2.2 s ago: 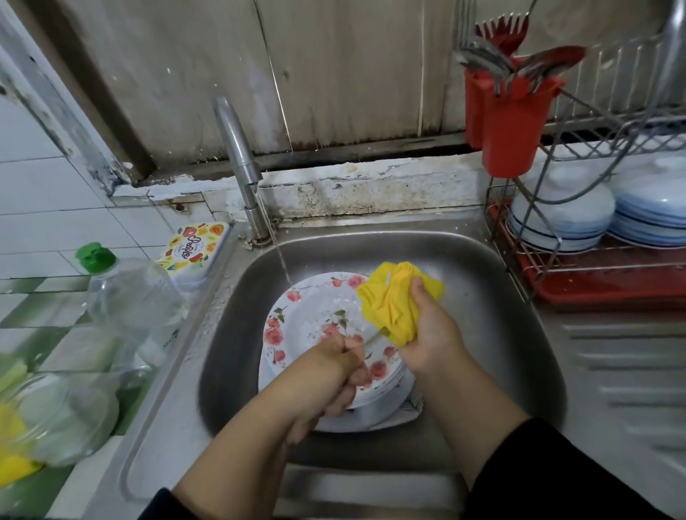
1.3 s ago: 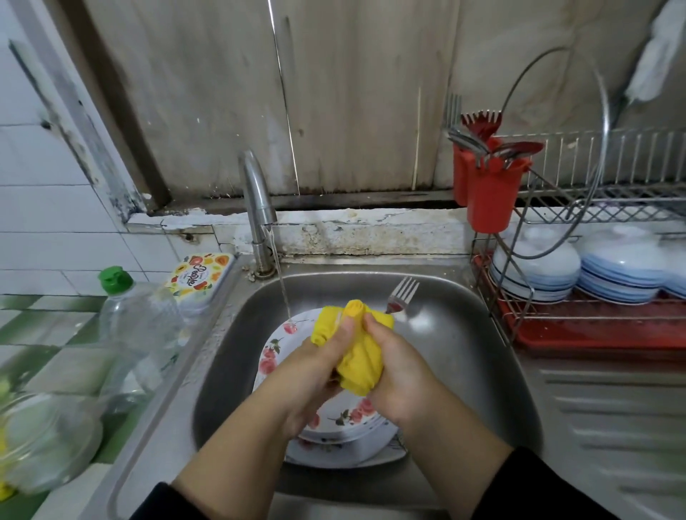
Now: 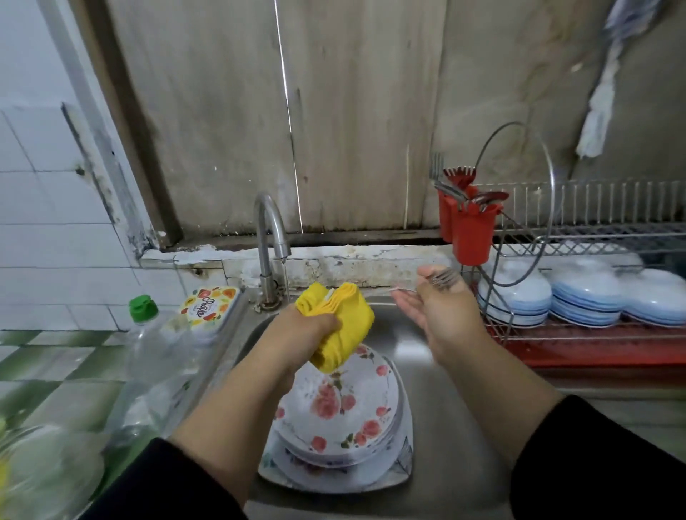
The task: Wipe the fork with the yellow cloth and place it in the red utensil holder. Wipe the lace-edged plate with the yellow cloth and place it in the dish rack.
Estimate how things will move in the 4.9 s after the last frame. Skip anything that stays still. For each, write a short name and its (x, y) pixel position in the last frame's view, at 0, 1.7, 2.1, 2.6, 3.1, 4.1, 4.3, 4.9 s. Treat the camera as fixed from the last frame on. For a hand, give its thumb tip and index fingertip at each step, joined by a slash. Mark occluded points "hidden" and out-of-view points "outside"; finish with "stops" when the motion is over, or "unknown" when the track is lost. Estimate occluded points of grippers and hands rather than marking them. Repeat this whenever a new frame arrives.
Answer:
yellow cloth: (337, 324) (402, 173) (399, 179) (378, 252) (371, 355) (373, 370) (376, 366) (400, 347)
metal fork: (431, 283) (472, 159) (472, 166) (471, 174) stops
white rose-patterned plate: (334, 399) (334, 399) (334, 399) (334, 399) (334, 399) (324, 396) (325, 389) (345, 340)
left hand: (338, 319)/(328, 303) (406, 164)/(398, 159) (409, 164)/(390, 154) (374, 220)/(373, 234) (313, 337)/(330, 348) (285, 407)/(257, 396) (286, 391)/(267, 375) (325, 304)/(331, 297)
right hand: (416, 283)/(415, 271) (461, 171)/(468, 151) (465, 146)/(459, 125) (390, 233)/(390, 234) (391, 345)/(357, 325) (394, 357)/(367, 338) (398, 353)/(371, 335) (428, 341)/(405, 322)

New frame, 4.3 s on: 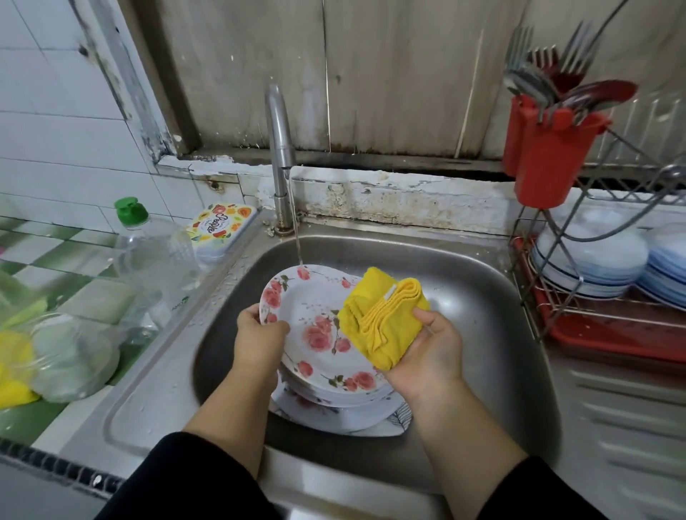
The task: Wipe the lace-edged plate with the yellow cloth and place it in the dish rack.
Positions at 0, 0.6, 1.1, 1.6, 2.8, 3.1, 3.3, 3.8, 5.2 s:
yellow cloth: (383, 316) (414, 299) (417, 299) (408, 302) (372, 323) (421, 271) (372, 323) (378, 328) (430, 286)
white rose-patterned plate: (325, 330) (354, 278) (374, 263) (378, 260) (408, 309) (407, 315) (399, 309) (400, 303) (470, 240)
left hand: (283, 324)/(267, 305) (332, 235)/(342, 229) (352, 216)/(362, 204) (351, 216)/(364, 210) (336, 286)/(378, 290) (341, 284)/(376, 287) (332, 285)/(369, 286) (334, 280)/(370, 285) (402, 240)/(430, 246)
right hand: (411, 306)/(384, 279) (452, 298)/(427, 270) (450, 293)/(430, 269) (440, 296)/(422, 274) (374, 344)/(364, 309) (402, 302)/(404, 271) (379, 338)/(363, 338) (388, 346)/(369, 319) (453, 317)/(427, 240)

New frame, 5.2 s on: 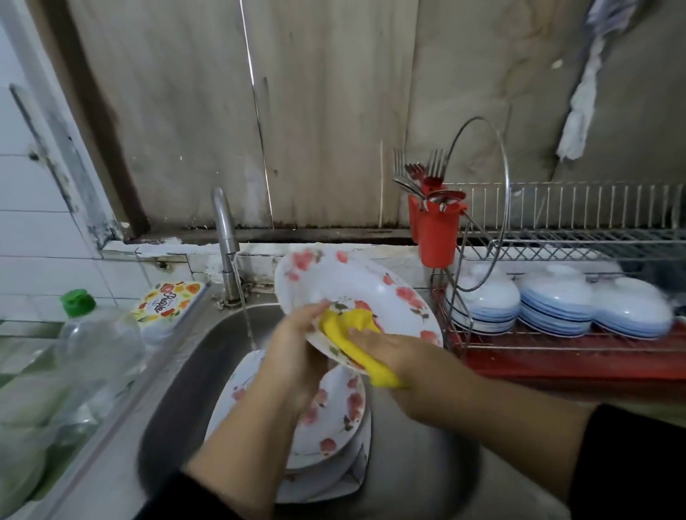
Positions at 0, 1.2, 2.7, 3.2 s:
yellow cloth: (356, 341) (342, 369) (355, 362) (321, 312)
white rose-patterned plate: (359, 309) (328, 331) (304, 362) (335, 380)
left hand: (328, 307)/(352, 309) (275, 296)/(307, 303) (252, 320)/(265, 324) (233, 305)/(293, 326)
right hand: (378, 365)/(348, 305) (379, 415)/(327, 340) (365, 399)/(334, 348) (346, 341)/(303, 318)

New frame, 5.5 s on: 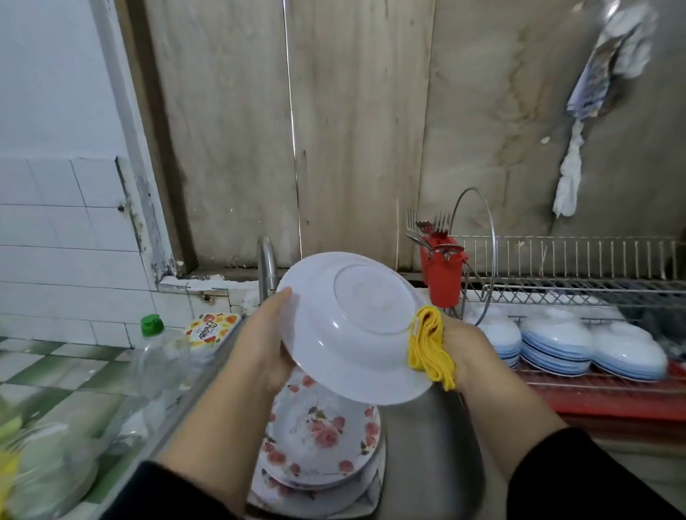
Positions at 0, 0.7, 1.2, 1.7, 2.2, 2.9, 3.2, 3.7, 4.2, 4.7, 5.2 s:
yellow cloth: (430, 345) (397, 377) (407, 355) (421, 396) (378, 405) (381, 327) (436, 277) (437, 241) (433, 246) (445, 257) (441, 269)
white rose-patterned plate: (359, 327) (366, 306) (367, 344) (368, 328) (362, 312) (530, 289) (682, 250) (581, 205) (499, 215) (491, 219) (496, 227)
left hand: (295, 288)/(311, 292) (339, 298)/(356, 306) (425, 388)/(421, 362) (377, 390)/(379, 358) (330, 366)/(339, 372) (340, 286)/(365, 293) (392, 238)/(401, 250) (404, 201)/(400, 221) (405, 207)/(397, 223) (412, 217)/(398, 235) (408, 226)/(400, 246)
right hand: (428, 312)/(424, 308) (396, 352)/(374, 350) (390, 321)/(356, 344) (441, 305)/(397, 330) (423, 314)/(360, 318) outside/(550, 317) outside (655, 188)/(622, 202) (538, 203)/(518, 215) (510, 209)/(509, 225) (518, 236)/(523, 233)

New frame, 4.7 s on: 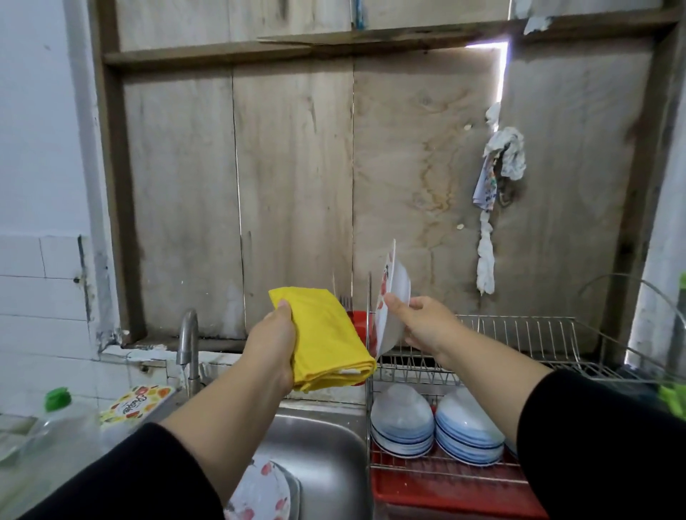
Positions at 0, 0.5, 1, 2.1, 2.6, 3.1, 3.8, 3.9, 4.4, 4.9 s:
yellow cloth: (323, 338) (317, 350) (250, 436) (244, 511) (248, 510) (256, 498) (263, 489) (264, 489) (236, 479) (214, 516)
white rose-patterned plate: (257, 495) (257, 495) (257, 495) outside outside (203, 488) (212, 453) (212, 453) (247, 491) (246, 500)
left hand: (284, 302)/(284, 316) (279, 309)/(286, 326) (214, 377)/(239, 393) outside outside (179, 458)/(188, 457) (213, 412)/(220, 409) (215, 410)/(221, 408) (194, 456)/(228, 457) (190, 464)/(219, 470)
right hand: (380, 294)/(392, 308) (366, 322)/(373, 319) (256, 407)/(238, 416) (244, 493)/(243, 490) (246, 492)/(248, 486) (255, 480)/(255, 476) (263, 471)/(262, 463) (263, 473)/(262, 464) (214, 509)/(231, 466) outside/(208, 519)

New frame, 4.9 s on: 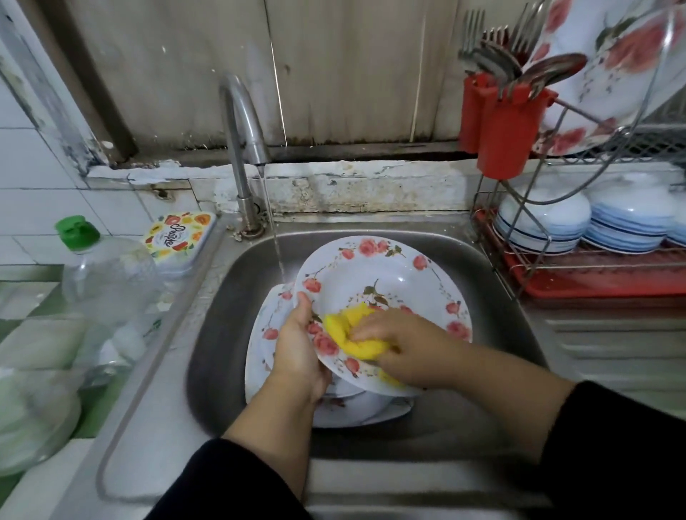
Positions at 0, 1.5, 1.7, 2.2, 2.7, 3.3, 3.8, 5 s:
yellow cloth: (356, 332) (414, 322) (361, 307) (418, 279) (436, 288) (467, 292) (467, 273) (498, 305)
white rose-patterned plate: (383, 314) (378, 304) (391, 297) (413, 247) (486, 249) (521, 257) (555, 227) (394, 296)
left hand: (309, 288)/(349, 291) (315, 279)/(344, 280) (311, 275)/(348, 273) (338, 227)/(373, 226) (422, 244)/(460, 251) (394, 230)/(447, 235) (439, 226)/(484, 239) (286, 283)/(290, 284)
right hand: (372, 352)/(345, 335) (397, 299)/(390, 295) (352, 282)/(330, 265) (447, 317)/(408, 288) (446, 318)/(398, 259) (498, 321)/(433, 278) (492, 303)/(430, 259) (481, 267)/(470, 284)

